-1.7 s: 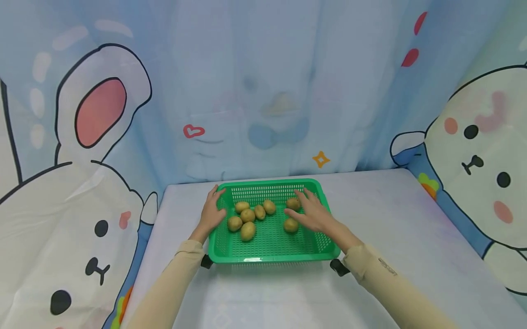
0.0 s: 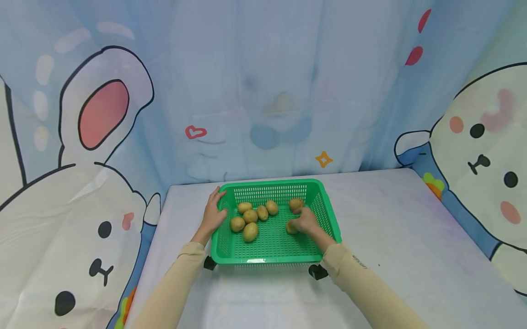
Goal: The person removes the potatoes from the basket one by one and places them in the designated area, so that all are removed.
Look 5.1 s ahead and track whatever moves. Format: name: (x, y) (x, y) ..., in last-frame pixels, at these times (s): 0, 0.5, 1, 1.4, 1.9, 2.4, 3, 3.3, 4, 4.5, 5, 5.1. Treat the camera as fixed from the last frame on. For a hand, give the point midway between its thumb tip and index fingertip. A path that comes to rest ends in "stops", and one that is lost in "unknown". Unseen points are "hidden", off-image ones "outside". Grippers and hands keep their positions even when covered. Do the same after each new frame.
small yellow potato: (291, 228) (291, 226) (295, 212) (311, 196) (331, 190) (346, 202) (348, 213) stops
right hand: (306, 215) (306, 215) (310, 203) (324, 188) (346, 183) (360, 195) (363, 206) (362, 208) (363, 206) (358, 193) (340, 181) (337, 179)

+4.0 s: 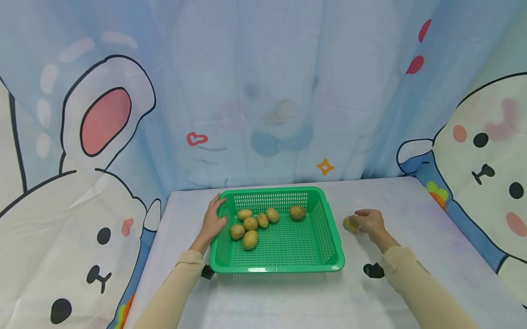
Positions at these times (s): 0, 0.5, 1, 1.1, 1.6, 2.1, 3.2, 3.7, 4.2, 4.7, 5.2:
round brownish potato: (297, 213) (297, 213) (297, 213) (297, 213) (297, 213) (297, 213) (297, 213) (293, 214) (291, 214) (289, 211) (291, 204)
right hand: (365, 215) (360, 201) (342, 188) (339, 187) (332, 184) (318, 191) (314, 205) (310, 208) (307, 209) (305, 205) (308, 198)

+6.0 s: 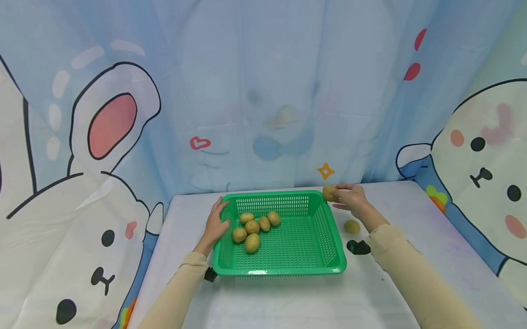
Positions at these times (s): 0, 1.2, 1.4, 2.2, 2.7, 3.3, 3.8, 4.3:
round brownish potato: (330, 193) (364, 217) (366, 220) (374, 226) stops
right hand: (346, 188) (381, 215) (383, 218) (390, 221) (378, 202) (334, 186) (304, 200) (294, 213)

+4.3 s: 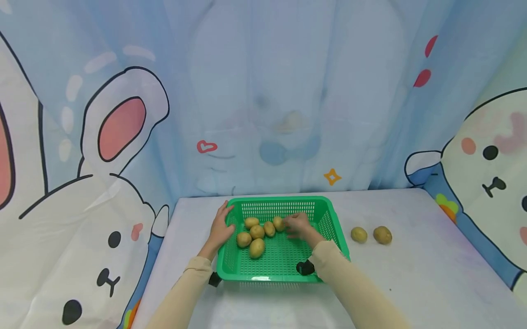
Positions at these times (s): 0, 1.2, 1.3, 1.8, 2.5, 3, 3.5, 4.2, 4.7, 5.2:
pale oval potato: (279, 223) (280, 223) (280, 222) (286, 214) (326, 196) (367, 204) (394, 220) (399, 234) stops
right hand: (298, 218) (296, 217) (296, 216) (302, 208) (341, 191) (383, 200) (410, 218) (415, 231) (414, 232) (415, 217)

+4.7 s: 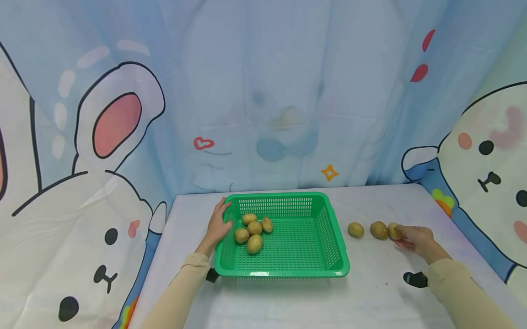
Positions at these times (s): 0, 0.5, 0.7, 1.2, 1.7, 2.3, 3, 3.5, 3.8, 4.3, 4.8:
slender oval potato: (267, 225) (267, 225) (267, 225) (267, 225) (267, 225) (267, 225) (267, 226) (267, 226) (268, 225) (269, 220) (286, 209)
right hand: (411, 228) (411, 212) (399, 203) (355, 188) (307, 197) (286, 211) (282, 218) (283, 220) (283, 221) (286, 216) (304, 204)

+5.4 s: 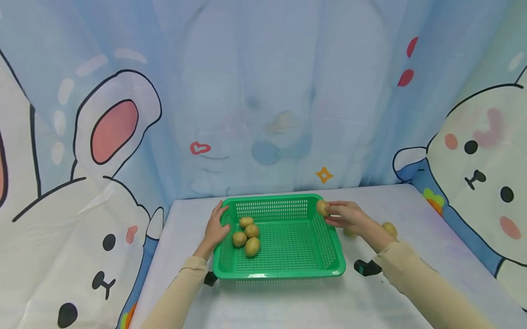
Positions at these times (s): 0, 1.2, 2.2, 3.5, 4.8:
slender oval potato: (323, 208) (354, 243) (348, 248) stops
right hand: (339, 205) (370, 238) (365, 215) (267, 220) (271, 230)

